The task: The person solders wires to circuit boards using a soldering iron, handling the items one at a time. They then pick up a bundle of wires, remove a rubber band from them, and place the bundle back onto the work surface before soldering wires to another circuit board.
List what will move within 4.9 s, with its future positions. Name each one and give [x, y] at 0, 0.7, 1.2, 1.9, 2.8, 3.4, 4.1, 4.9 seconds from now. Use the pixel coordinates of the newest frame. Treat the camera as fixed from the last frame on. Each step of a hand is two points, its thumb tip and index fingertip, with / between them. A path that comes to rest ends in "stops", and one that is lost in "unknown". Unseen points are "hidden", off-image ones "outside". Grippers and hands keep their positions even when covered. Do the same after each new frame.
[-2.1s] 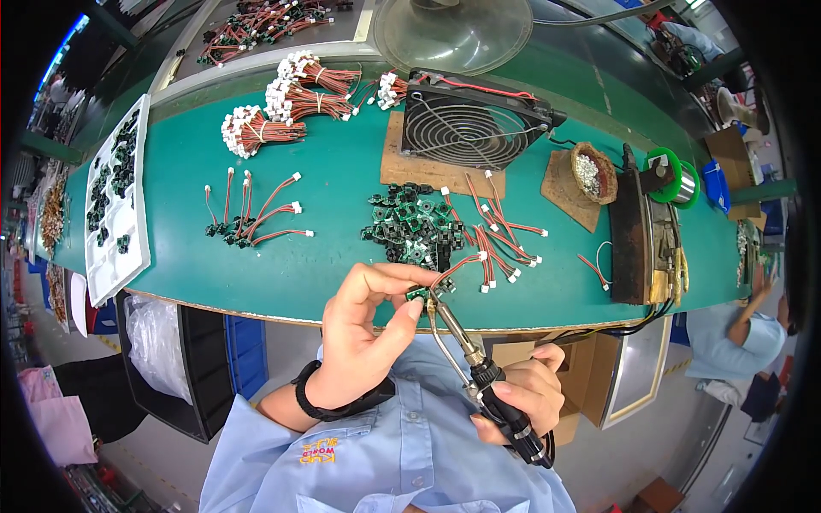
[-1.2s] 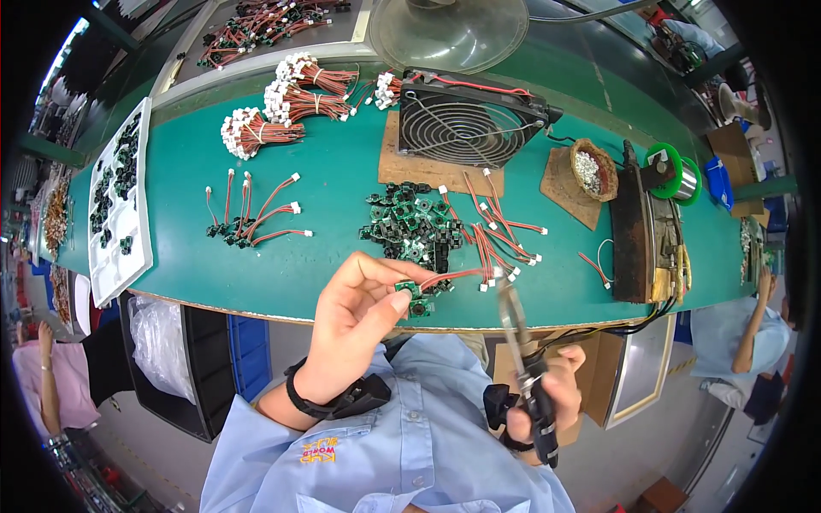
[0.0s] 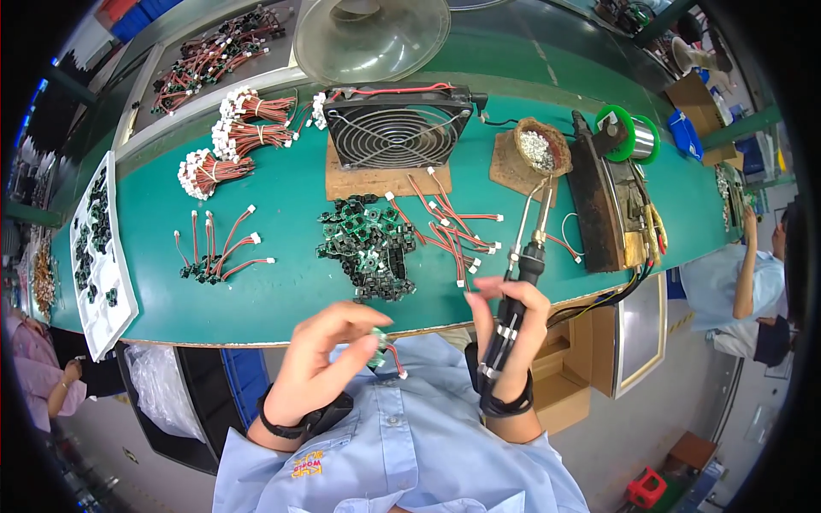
black soldering iron: [526, 274] [522, 312] [490, 313] [510, 290] [475, 305] [476, 302] [484, 294] [552, 244]
small green circuit board: [377, 348] [387, 355] [394, 361] [415, 337] [411, 345] [413, 344] [410, 342] [380, 309]
red-black wire with white connector: [395, 358] [410, 363] [428, 347] [454, 322] [433, 335] [433, 336] [436, 336] hidden
red-black wire with white connector: hidden [450, 346] [447, 349] [475, 352] [442, 368] [446, 368] [444, 357] [420, 303]
left hand: [375, 344]/[380, 327] [417, 336]/[410, 339] [419, 354]/[424, 344] [405, 337]/[405, 306] [395, 333]/[413, 317] [397, 335]/[412, 317] [403, 341]/[409, 318] [370, 310]/[374, 302]
right hand: [468, 299]/[503, 290] [464, 356]/[502, 348] [452, 361]/[471, 347] [459, 355]/[505, 324] [421, 368]/[461, 355] [425, 367]/[465, 353] [430, 364]/[466, 339] [533, 237]/[547, 213]

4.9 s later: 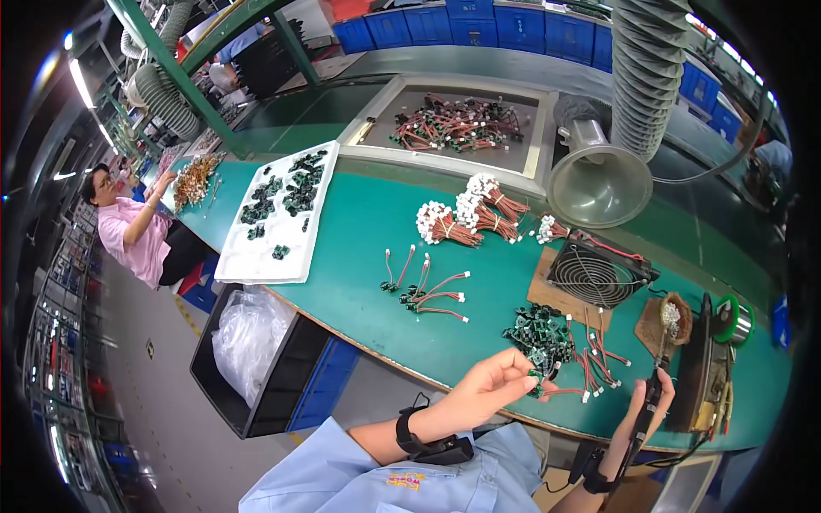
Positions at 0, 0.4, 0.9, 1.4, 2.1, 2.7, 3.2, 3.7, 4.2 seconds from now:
black soldering iron: [652, 391] [620, 434] [553, 456] [554, 456] [556, 453] [552, 458] [554, 458] [635, 427] [647, 399]
small green circuit board: [536, 385] [532, 369] [531, 369] [533, 371] [533, 372] [534, 371] [534, 374] [534, 377] [521, 380]
red-black wire with white connector: hidden hidden [541, 356] [543, 357] [543, 357] [544, 357] [549, 362] stops
red-black wire with white connector: [564, 391] [564, 370] [562, 369] [563, 370] [561, 370] [564, 370] [566, 380] [567, 391] [560, 395]
left hand: [531, 382]/[534, 379] [527, 369]/[527, 365] [524, 366]/[523, 367] [528, 372]/[525, 369] stops
right hand: [642, 381]/[658, 367] [609, 446]/[636, 421] [521, 484]/[558, 460] [526, 481]/[560, 459] [529, 482]/[562, 457] [522, 485]/[557, 463] [524, 486]/[561, 462] [610, 428]/[649, 412] [625, 397]/[643, 383]

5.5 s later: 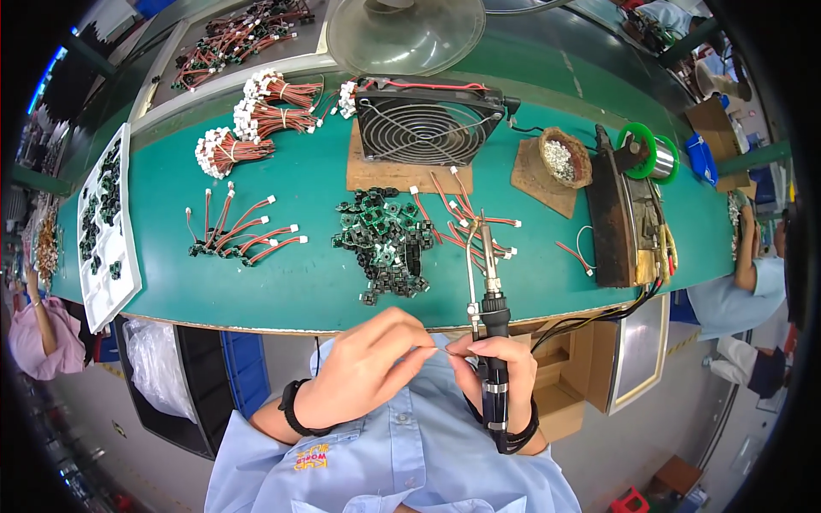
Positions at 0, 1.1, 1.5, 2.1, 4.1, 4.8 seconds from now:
black soldering iron: [495, 318] [481, 315] [485, 316] [480, 317] [497, 290] [488, 305]
red-black wire with white connector: [443, 349] [437, 366] [444, 364] [441, 358] [437, 345] [441, 358]
left hand: [425, 353]/[426, 339] [415, 366]/[416, 360] [420, 369]/[422, 358] [423, 365]/[421, 351] [398, 330]/[416, 309] [400, 338]/[422, 330]
right hand: [450, 357]/[478, 342] [449, 374]/[477, 343] [450, 369]/[478, 345] [450, 359]/[472, 346] [438, 348]/[482, 322] [431, 361]/[466, 342]

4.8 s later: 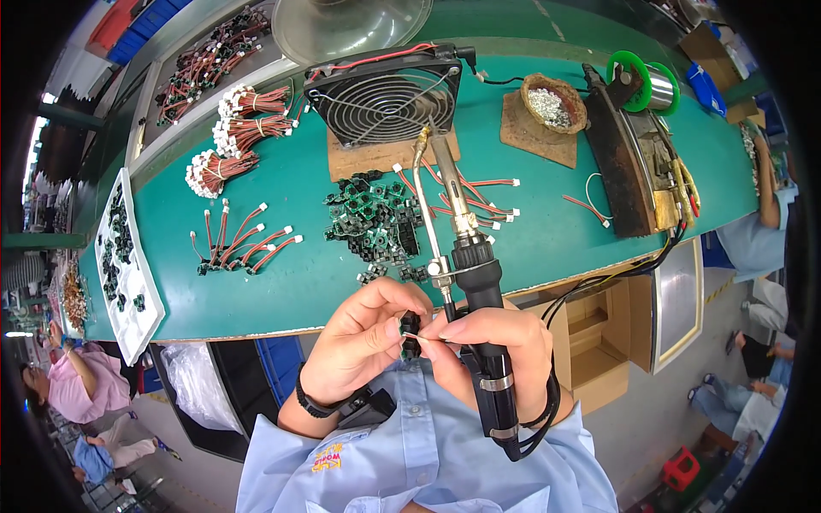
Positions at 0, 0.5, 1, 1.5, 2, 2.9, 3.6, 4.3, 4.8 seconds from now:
black soldering iron: [478, 276] [479, 276] [478, 268] [475, 267] [474, 268] [468, 272] [465, 284] [490, 248] [498, 362]
small green circuit board: [409, 336] [413, 335] [414, 336] [415, 336] [415, 336] [418, 342] [420, 344] [426, 334] [398, 287]
red-black wire with white connector: [436, 340] [437, 340] [438, 338] [439, 338] [439, 339] [437, 344] [434, 348] [457, 323] [440, 255]
left hand: [390, 323]/[416, 312] [394, 325]/[418, 311] [394, 329]/[418, 313] [397, 329]/[417, 312] [397, 331]/[413, 312] [402, 336]/[416, 319] [401, 335]/[416, 320] [419, 335]/[418, 313] [396, 289]/[379, 279]
right hand: [428, 345]/[452, 321] [430, 343]/[454, 320] [426, 346]/[459, 317] [428, 345]/[461, 318] [427, 346]/[460, 318] [443, 344]/[452, 320] [451, 354]/[446, 328] [450, 332]/[468, 297] [479, 399]/[494, 371]

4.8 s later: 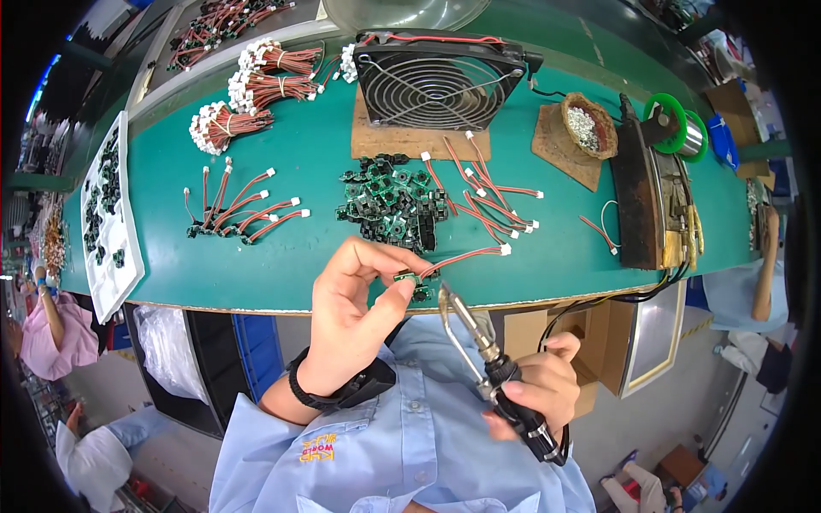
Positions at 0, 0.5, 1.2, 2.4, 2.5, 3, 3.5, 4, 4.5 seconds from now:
black soldering iron: [502, 372] [490, 369] [490, 369] [534, 231] [507, 212] [503, 208] [537, 220] [528, 271] [516, 287]
small green circuit board: [414, 283] [415, 284] [415, 285] [357, 284] [353, 284] [377, 302] [405, 319] [422, 321] [430, 320]
red-black wire with white connector: [463, 256] [464, 257] [465, 257] [402, 249] [395, 248] [420, 277] [444, 303] [460, 316] [460, 314]
right hand: [475, 405]/[500, 382] [473, 401]/[487, 382] [474, 400]/[486, 382] [509, 248]/[521, 229] [490, 238]/[493, 219] [491, 238]/[491, 212] [510, 243]/[516, 229] [482, 322]/[515, 306] [477, 336]/[488, 316]

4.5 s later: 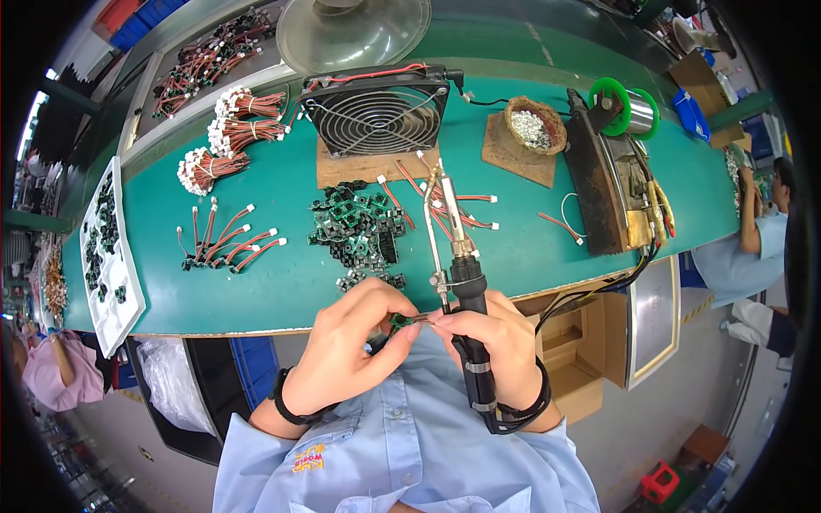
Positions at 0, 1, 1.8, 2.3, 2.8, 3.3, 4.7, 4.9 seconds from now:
black soldering iron: [470, 285] [488, 275] [504, 276] [491, 275] [501, 271] [515, 265] [470, 274] [470, 273]
small green circuit board: [396, 324] [389, 339] [400, 337] [421, 343] [423, 342] [403, 313] hidden [409, 327]
red-black wire with white connector: [423, 317] [432, 349] [432, 329] [438, 317] [443, 304] [449, 292] hidden [440, 313]
red-black wire with white connector: [436, 324] [454, 328] [470, 338] [463, 339] [466, 325] [473, 331] [438, 347] [439, 347]
left hand: [406, 330]/[409, 322] [407, 335]/[413, 324] [404, 332]/[407, 321] [425, 346]/[429, 333] [420, 333]/[425, 324] [399, 321]/[400, 287] unknown
right hand: [442, 335]/[443, 312] [440, 336]/[466, 314] [456, 340]/[493, 315] [450, 337]/[486, 314] [447, 329]/[493, 309] [455, 336]/[507, 303] [418, 351]/[457, 323] [414, 358]/[451, 323]

